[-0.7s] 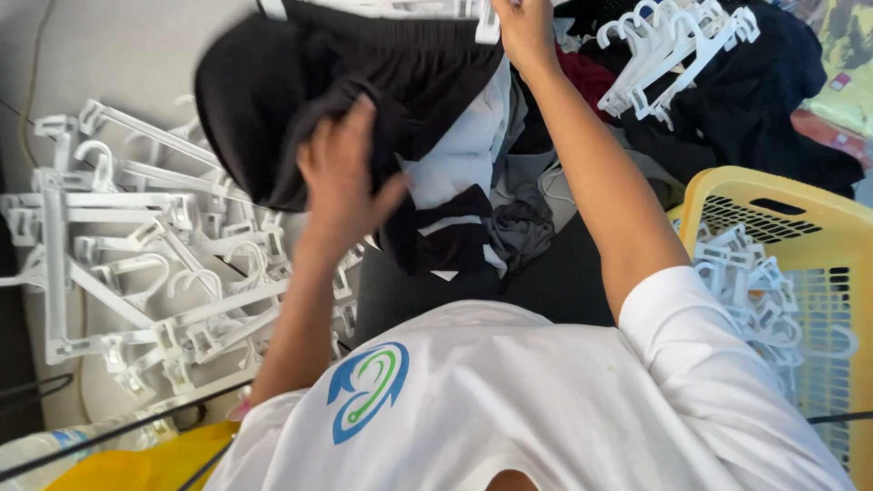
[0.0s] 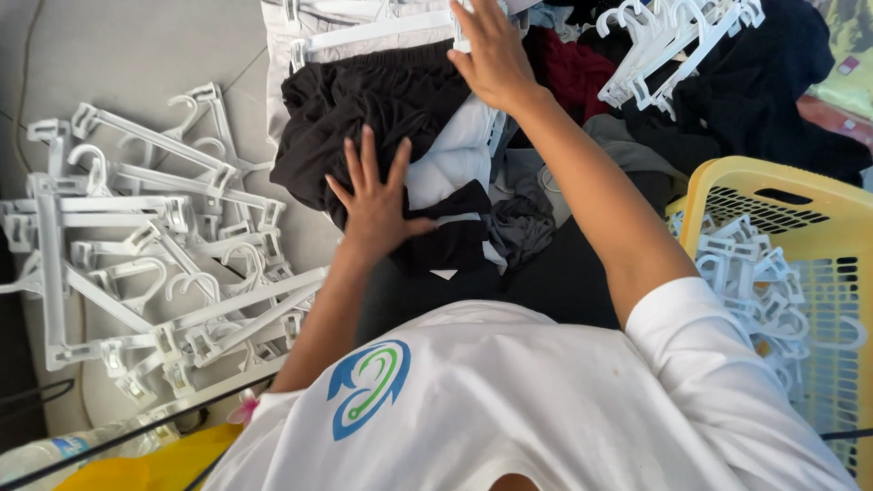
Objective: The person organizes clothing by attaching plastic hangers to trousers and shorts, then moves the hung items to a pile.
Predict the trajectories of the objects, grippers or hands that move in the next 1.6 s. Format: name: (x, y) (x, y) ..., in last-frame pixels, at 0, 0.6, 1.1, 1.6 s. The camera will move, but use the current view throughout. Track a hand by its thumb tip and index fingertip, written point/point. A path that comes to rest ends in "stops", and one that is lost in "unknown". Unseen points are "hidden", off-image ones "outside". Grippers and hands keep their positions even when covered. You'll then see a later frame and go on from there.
black trousers on white clip hanger: (371, 125) (375, 109) (390, 101) (372, 94)
left hand: (434, 227)/(408, 140) (397, 164)/(403, 143) (468, 228)/(456, 155) (543, 220)/(557, 185)
right hand: (450, 53)/(452, 6) (457, 40)/(447, 5) (506, 68)/(517, 20) (517, 247)/(519, 226)

